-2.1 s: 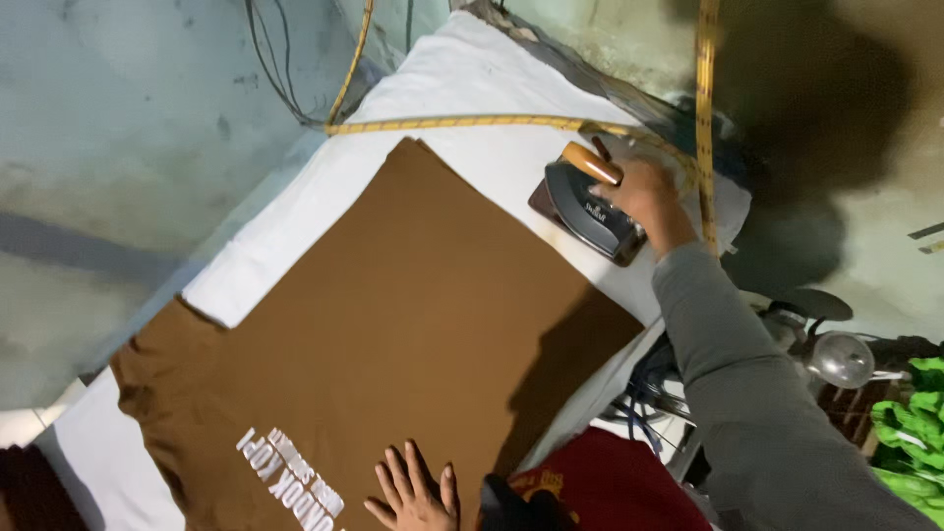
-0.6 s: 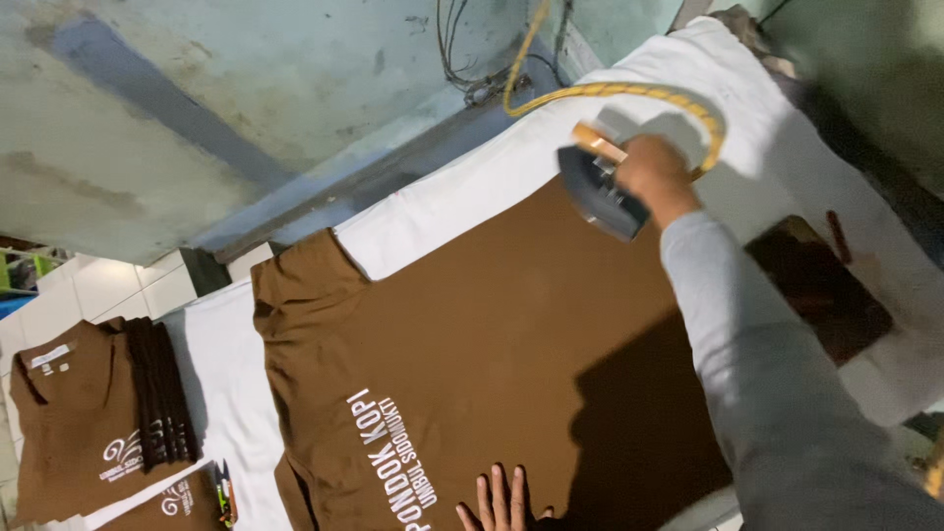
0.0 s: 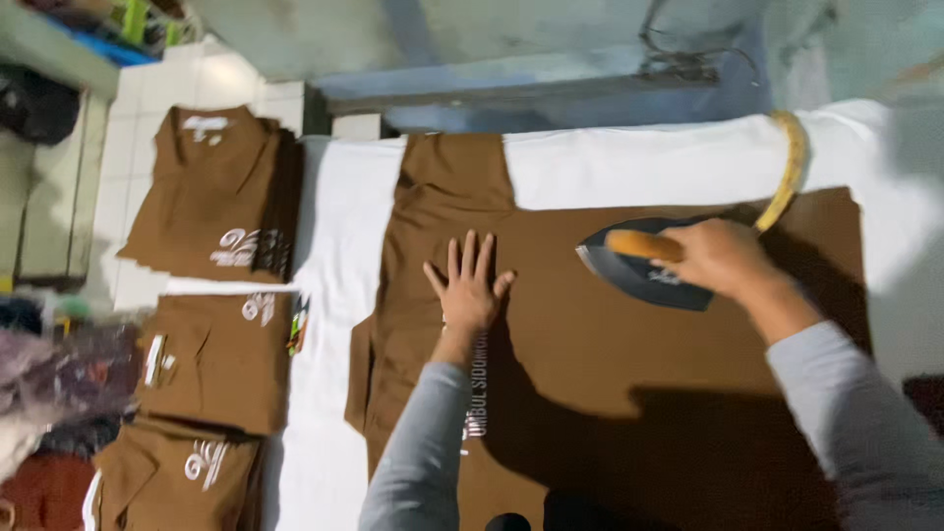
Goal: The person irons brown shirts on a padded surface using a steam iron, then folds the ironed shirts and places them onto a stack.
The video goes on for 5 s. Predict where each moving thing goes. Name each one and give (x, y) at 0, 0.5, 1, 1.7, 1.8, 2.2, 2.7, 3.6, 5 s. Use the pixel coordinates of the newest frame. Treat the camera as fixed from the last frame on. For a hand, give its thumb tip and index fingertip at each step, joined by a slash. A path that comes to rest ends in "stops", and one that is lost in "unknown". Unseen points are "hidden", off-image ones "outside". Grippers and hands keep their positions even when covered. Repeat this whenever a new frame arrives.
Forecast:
steam iron with wooden handle: (649, 263) (403, 279) (509, 312) (743, 366) (663, 371) (448, 382) (382, 364) (661, 414) (585, 467)
brown polo shirt with white lettering: (590, 369) (590, 369) (589, 368) (591, 371) (584, 370) (574, 373) (560, 385) (569, 384) (569, 355)
left hand: (512, 282)/(491, 244) (343, 261)/(338, 263) (366, 358)/(362, 366) (352, 415)/(341, 436) (351, 420)/(337, 444) (358, 411)/(354, 417) (357, 414)/(353, 420) (364, 484)/(366, 476) outside
right hand: (668, 269)/(665, 246) (399, 283)/(406, 276) (521, 325)/(519, 288) (770, 381)/(780, 356) (683, 387)/(701, 373) (457, 376)/(470, 381) (392, 364)/(398, 350) (671, 423)/(700, 416) (603, 505)/(605, 511)

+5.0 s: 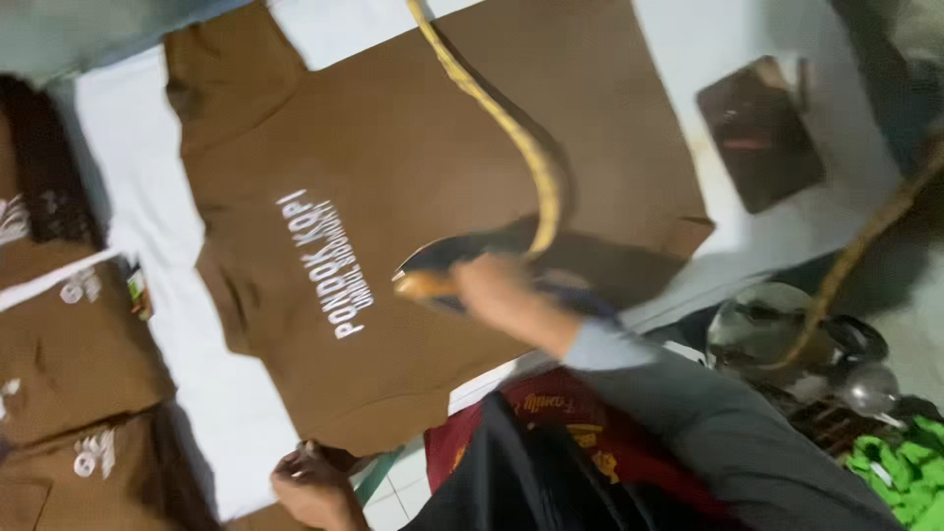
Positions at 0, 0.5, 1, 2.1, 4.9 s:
steam iron with wooden handle: (450, 277) (699, 167) (678, 223) (411, 396) (823, 108)
brown polo shirt with white lettering: (435, 214) (437, 219) (437, 219) (453, 234) (449, 215)
left hand: (312, 453)/(295, 465) (642, 290)/(627, 276) (717, 364)/(719, 336) (357, 469)/(358, 473) unknown
right hand: (476, 300)/(480, 305) (694, 165)/(702, 159) (678, 247)/(673, 237) (426, 391)/(431, 383) (784, 119)/(804, 94)

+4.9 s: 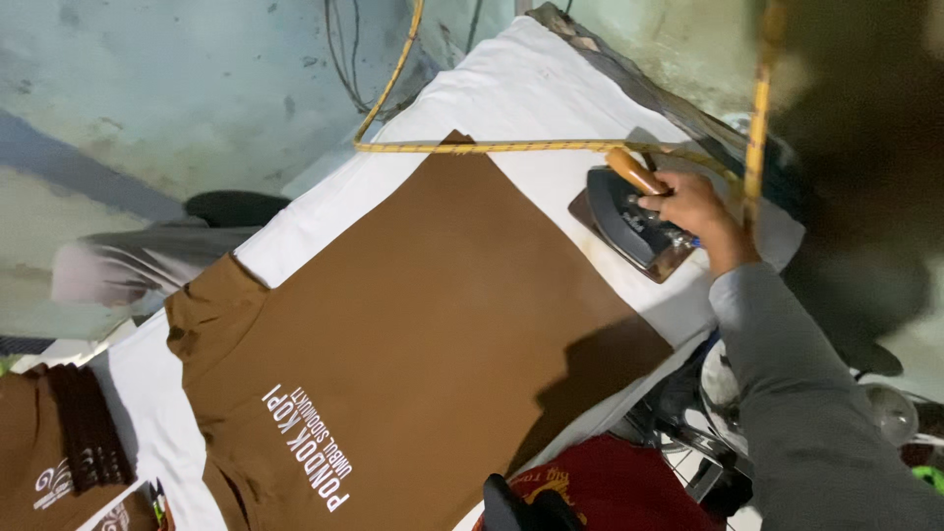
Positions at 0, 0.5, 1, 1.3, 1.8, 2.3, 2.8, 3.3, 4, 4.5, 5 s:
steam iron with wooden handle: (634, 214) (638, 211) (616, 232) stops
brown polo shirt with white lettering: (413, 361) (413, 361) (433, 346) (434, 332) (403, 335) (404, 326) (366, 359) (353, 351) (362, 355) (384, 335) (391, 325)
right hand: (636, 214)/(648, 189) (651, 174)/(660, 173) (657, 283)/(659, 279) (655, 324)/(661, 316) (601, 261)/(615, 262) (549, 231)/(552, 218) (335, 476)/(369, 458) (266, 381)/(279, 359) outside/(322, 514) (369, 343)/(366, 342) (382, 365)/(379, 362)

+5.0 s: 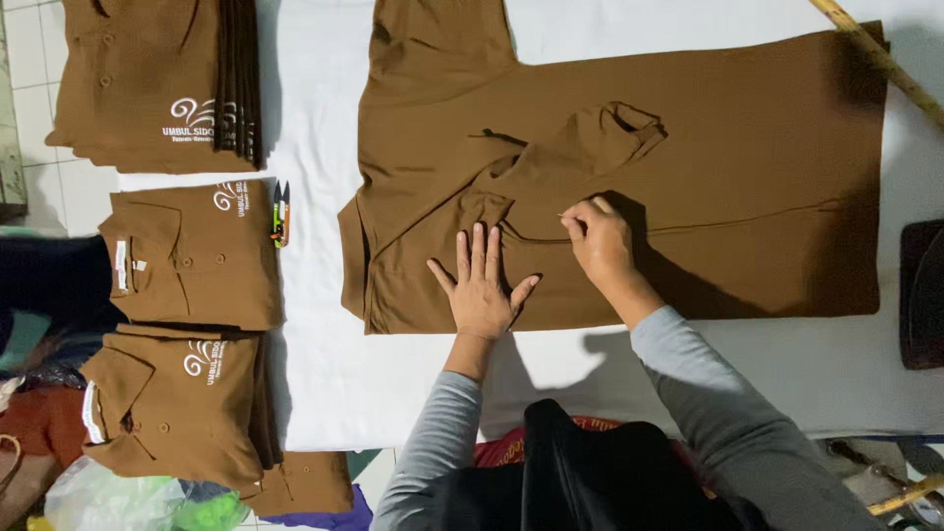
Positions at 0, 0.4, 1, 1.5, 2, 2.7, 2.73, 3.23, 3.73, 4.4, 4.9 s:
brown polo shirt with white lettering: (605, 192) (605, 192) (605, 192) (605, 192) (601, 193) (585, 195) (588, 197) (594, 207) (592, 215) (558, 217) (569, 212)
left hand: (539, 287)/(496, 235) (537, 287)/(494, 235) (545, 287)/(501, 240) (599, 328)/(591, 276) (384, 283)/(364, 261) (402, 274)/(375, 243) (417, 265)/(389, 233) (483, 271)/(495, 286) (490, 304)/(462, 277) (524, 284)/(516, 280) (391, 306)/(354, 274)
right hand: (567, 226)/(568, 221) (517, 262)/(517, 253) (801, 501)/(802, 494) (784, 287)/(836, 257) (685, 158)/(691, 157) (638, 9)/outside (610, 58)/(613, 35) (542, 278)/(529, 272) (539, 304)/(537, 290) (532, 295)/(497, 231) unknown

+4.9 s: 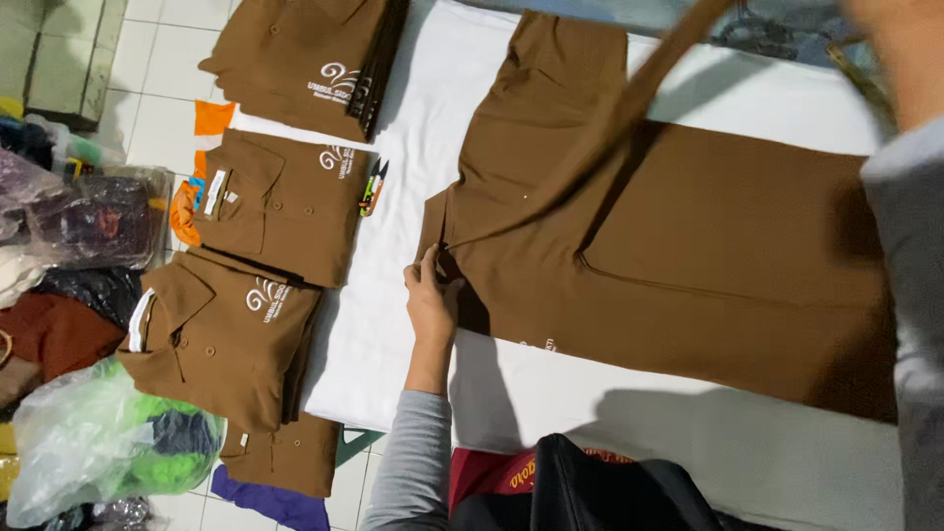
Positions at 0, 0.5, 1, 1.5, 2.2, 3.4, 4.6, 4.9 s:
brown polo shirt with white lettering: (649, 251) (671, 251) (683, 250) (681, 247) (673, 250) (651, 262) (648, 248) (647, 243)
left hand: (459, 293)/(436, 254) (444, 295)/(447, 283) (439, 297)/(449, 294) (566, 297)/(549, 255) (568, 319)/(539, 264) (626, 286)/(616, 237) (475, 177)/(461, 179) (467, 188)/(468, 166)

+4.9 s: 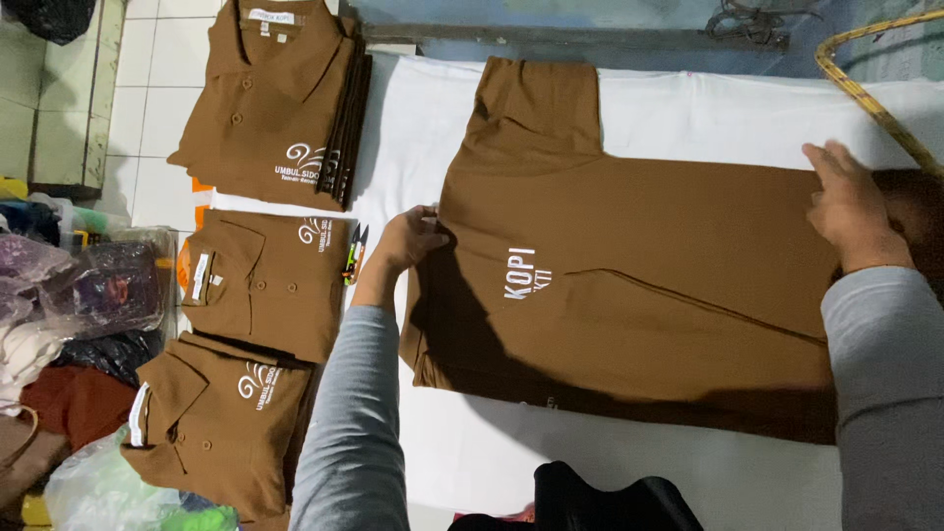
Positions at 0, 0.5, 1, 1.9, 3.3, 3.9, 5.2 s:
brown polo shirt with white lettering: (642, 280) (633, 311) (636, 312) (658, 336) (644, 331) (644, 331) (663, 347)
left hand: (448, 248)/(446, 225) (439, 248)/(428, 247) (433, 248)/(440, 242) (433, 253)/(450, 247) (584, 392)/(601, 347) (423, 268)/(419, 247) (426, 242)/(430, 232)
right hand: (821, 199)/(806, 150) (849, 335)/(852, 355) (693, 185)/(692, 175) (612, 458)/(622, 466) outside (503, 428)/(508, 389) (477, 443)/(474, 430)

